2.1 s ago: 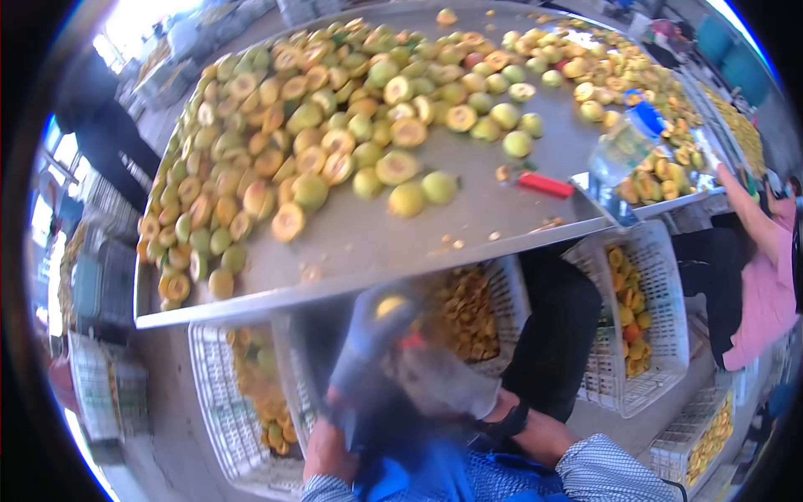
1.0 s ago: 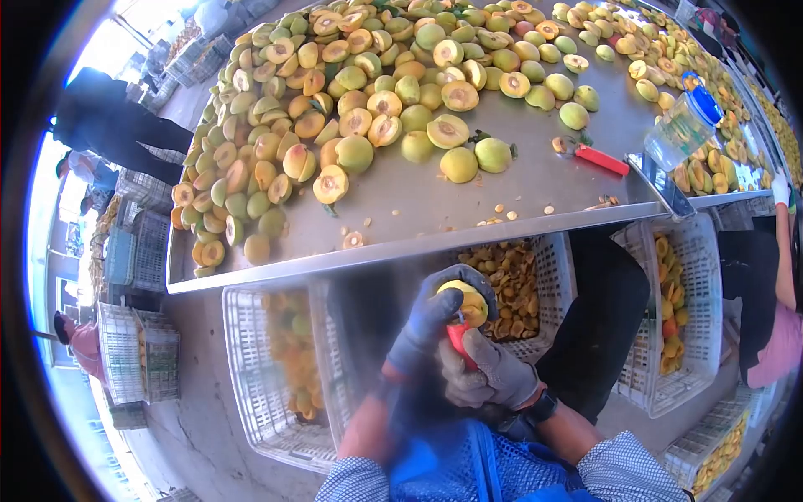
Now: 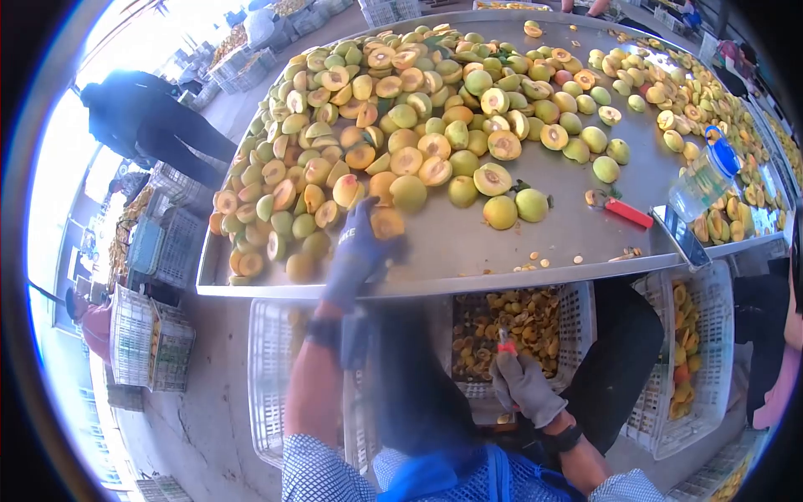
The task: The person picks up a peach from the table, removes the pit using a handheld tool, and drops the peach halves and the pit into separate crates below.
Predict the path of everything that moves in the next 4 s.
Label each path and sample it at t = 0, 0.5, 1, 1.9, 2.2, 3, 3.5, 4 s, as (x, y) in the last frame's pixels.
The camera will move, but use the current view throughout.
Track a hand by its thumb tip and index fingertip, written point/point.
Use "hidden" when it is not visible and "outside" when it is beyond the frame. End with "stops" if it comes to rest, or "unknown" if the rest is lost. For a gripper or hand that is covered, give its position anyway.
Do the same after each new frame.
red-handled pitting tool: (506, 348) (475, 319) (480, 329) (475, 340) (483, 348) (512, 342) (511, 335) (486, 310)
yellow-orange peach half: (386, 223) (452, 290) (467, 307) (479, 315) (494, 320) hidden hidden hidden
large green-yellow peach half: (408, 193) (408, 193) (408, 193) (408, 193) (408, 193) (408, 193) (410, 213) (472, 286)
left hand: (397, 231)/(375, 200) (439, 281)/(447, 258) (448, 289)/(454, 279) (477, 299)/(485, 298) (480, 292)/(498, 302) (349, 276)/(347, 271) (404, 201)/(413, 188) (466, 278)/(472, 259)
right hand: (501, 355)/(498, 375) (464, 330)/(460, 326) (468, 336)/(464, 333) (480, 352)/(469, 377) (496, 356)/(486, 378) (499, 361)/(500, 369) (506, 344)/(497, 361) (471, 325)/(474, 310)

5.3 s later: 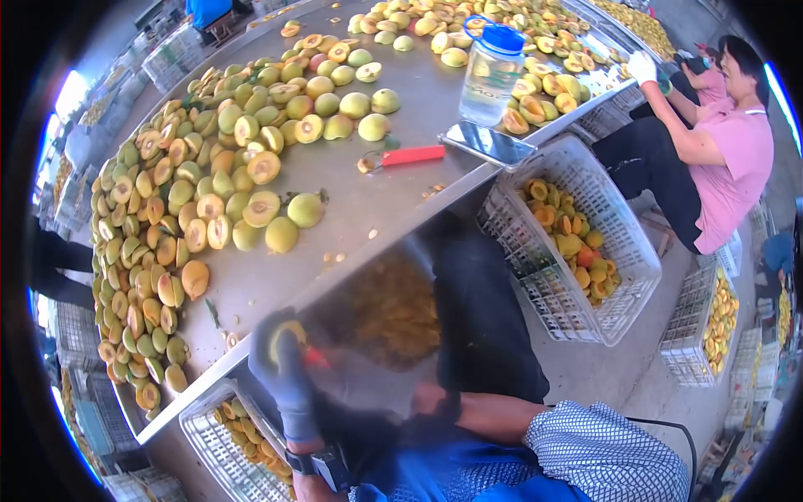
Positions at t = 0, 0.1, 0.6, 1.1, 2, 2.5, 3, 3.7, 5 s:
red-handled pitting tool: (315, 356) (315, 361) (311, 384) (318, 396) (322, 423) (329, 412) (327, 407) (325, 415) (357, 342)
large green-yellow peach half: (287, 339) (291, 343) (294, 365) (290, 371) (309, 401) (317, 389) (321, 404) (310, 391) hidden
yellow-green peach half: (281, 235) (281, 235) (281, 235) (281, 235) (281, 235) (281, 235) (281, 235) (281, 235) (271, 250)
left hand: (288, 332)/(288, 315) (282, 334)/(281, 316) (278, 350)/(291, 341) (256, 363)/(275, 342) (275, 390)/(297, 371) (288, 375)/(306, 362) (292, 393)/(311, 371) (307, 387)/(327, 364) (270, 262)/(257, 240)
right hand: (305, 368)/(306, 379) (304, 374)/(306, 385) (308, 392)/(327, 420) (317, 401)/(336, 432) (321, 429)/(340, 456) (330, 428)/(344, 441) (324, 418)/(342, 432) (336, 402)/(342, 426) (355, 351)/(365, 374)

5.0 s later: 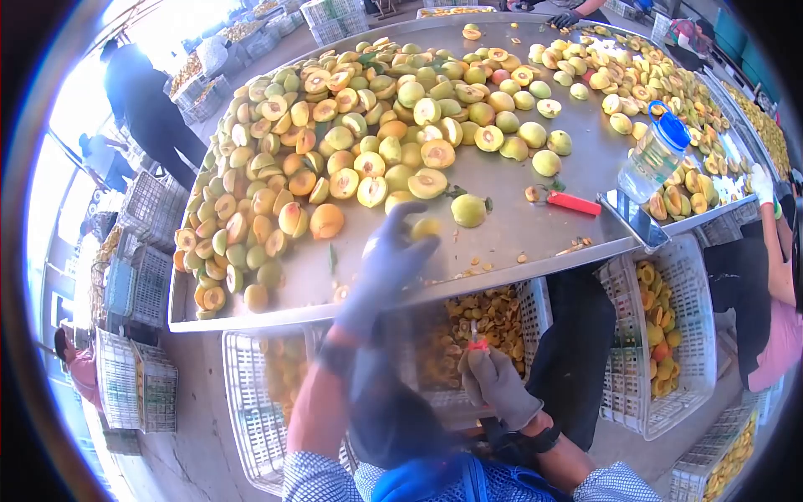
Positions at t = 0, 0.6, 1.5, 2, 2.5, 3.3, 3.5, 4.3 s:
red-handled pitting tool: (477, 345) (448, 328) (440, 351) (438, 369) (465, 354) (495, 327) (462, 314) (457, 335)
yellow-green peach half: (425, 231) (435, 304) (436, 329) (447, 338) hidden hidden hidden hidden
pale green peach half: (468, 210) (468, 210) (468, 210) (468, 210) (468, 210) (433, 251) (439, 290) (453, 312)
left hand: (431, 243)/(422, 218) (409, 296)/(432, 286) (427, 309)/(444, 312) (439, 315)/(458, 323) (339, 338)/(337, 332) (415, 235)/(436, 225) (436, 283)/(435, 260) (451, 288)/(454, 298)
right hand: (474, 352)/(467, 375) (439, 340)/(442, 334) (430, 359)/(429, 369) (449, 371)/(441, 395) (474, 345)/(462, 362) (484, 333)/(482, 340) (450, 330)/(453, 312) (446, 343)/(445, 354)

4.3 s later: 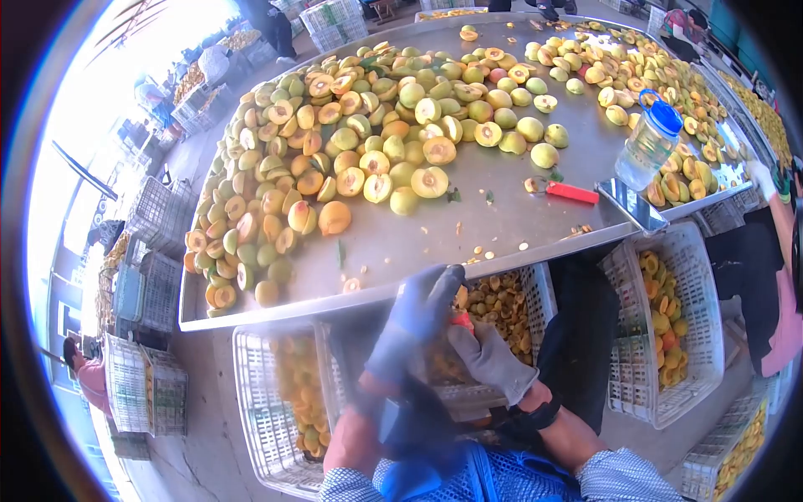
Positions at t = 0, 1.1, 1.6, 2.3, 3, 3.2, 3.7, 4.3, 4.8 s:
red-handled pitting tool: (462, 320) (428, 343) (432, 362) (440, 366) (468, 339) (470, 336) (468, 340) (419, 307) (426, 314)
pale green peach half: (458, 297) (419, 322) (429, 331) (438, 336) (292, 345) hidden hidden hidden hidden
orange peach half: (334, 217) (334, 217) (334, 217) (334, 217) (334, 217) (334, 217) (338, 216) (389, 285) (411, 294)
left hand: (454, 272)/(458, 283) (431, 313)/(444, 309) (448, 327)/(455, 319) (443, 328)/(462, 325) (301, 335)/(294, 325) (314, 259)/(298, 242) (346, 227)/(325, 203) (352, 275)/(382, 256) (387, 277)/(407, 277)
right hand: (452, 327)/(451, 339) (429, 365)/(416, 369) (444, 353)/(420, 377) (443, 369)/(445, 393) (460, 347)/(460, 369) (465, 347)/(467, 366) (463, 345)/(467, 365) (408, 318)/(418, 310) (415, 329)/(422, 315)

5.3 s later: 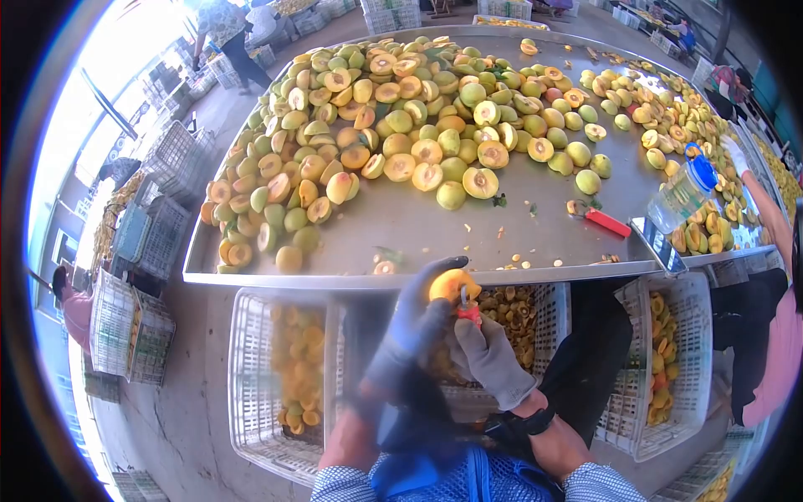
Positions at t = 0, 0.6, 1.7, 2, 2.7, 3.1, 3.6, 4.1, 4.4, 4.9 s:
red-handled pitting tool: (468, 312) (457, 328) (454, 343) (454, 341) (489, 353) (475, 344) (444, 326) (456, 332) (454, 336) (455, 347)
orange peach half: (453, 287) (456, 304) (440, 312) (448, 313) (437, 323) hidden hidden hidden hidden hidden
golden peach half: (289, 259) (289, 259) (289, 259) (289, 259) (289, 259) (289, 254) (401, 293) (442, 313) (447, 312) (453, 322)
left hand: (453, 296)/(468, 274) (467, 291)/(464, 285) (461, 315)/(462, 299) (460, 308)/(465, 299) (421, 302)/(441, 304) (296, 255)/(277, 240) (374, 283)/(393, 261) (426, 288)/(445, 284) (431, 296)/(441, 289) (444, 296)/(453, 297)
right hand: (454, 325)/(451, 333) (446, 339)/(439, 350) (452, 345)/(446, 367) (455, 343)/(447, 369) (496, 359)/(486, 380) (478, 350)/(467, 368) (437, 336)/(439, 342) (441, 342)/(446, 334) (444, 340)/(438, 338) (443, 354)/(439, 359)

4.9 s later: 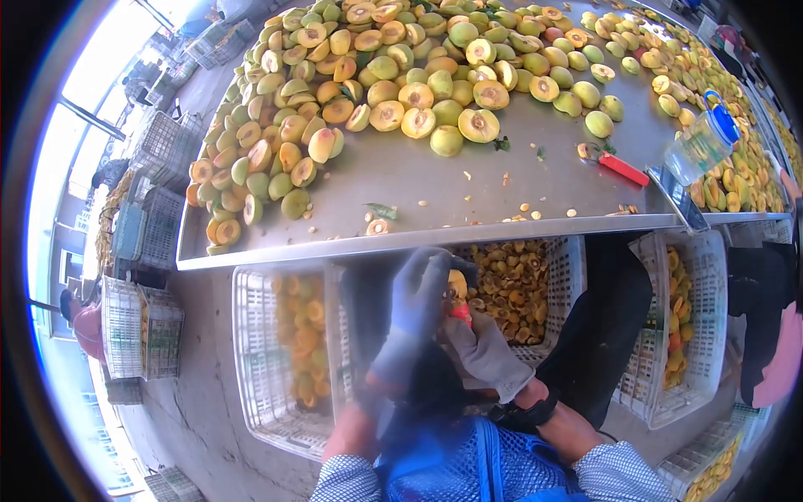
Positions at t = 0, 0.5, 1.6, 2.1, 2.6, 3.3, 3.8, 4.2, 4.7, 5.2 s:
red-handled pitting tool: (460, 312) (461, 308) (465, 310) (464, 312) (468, 318) (496, 311) (498, 307) (517, 298) (488, 301) (481, 311)
golden peach half: (457, 285) (461, 283) (471, 286) (471, 295) (477, 301) hidden hidden hidden hidden hidden
small yellow-green peach half: (445, 141) (445, 141) (445, 141) (445, 141) (445, 141) (445, 141) (448, 142) (442, 204) (468, 282) (476, 288)
left hand: (443, 257)/(454, 257) (458, 259)/(468, 262) (473, 267)/(484, 268) (484, 275)/(486, 279) (485, 275)/(489, 285) (356, 275)/(362, 271) (459, 157)/(444, 123) (453, 217)/(444, 180) (465, 267)/(472, 254) (470, 267)/(484, 276)
right hand: (446, 323)/(443, 327) (453, 314)/(448, 349) (475, 305)/(455, 345) (473, 311)/(460, 344) (477, 315)/(477, 348) (506, 305)/(492, 331) (502, 305)/(490, 331) (519, 313)/(504, 331) (482, 309)/(478, 323) (474, 322)/(462, 329)

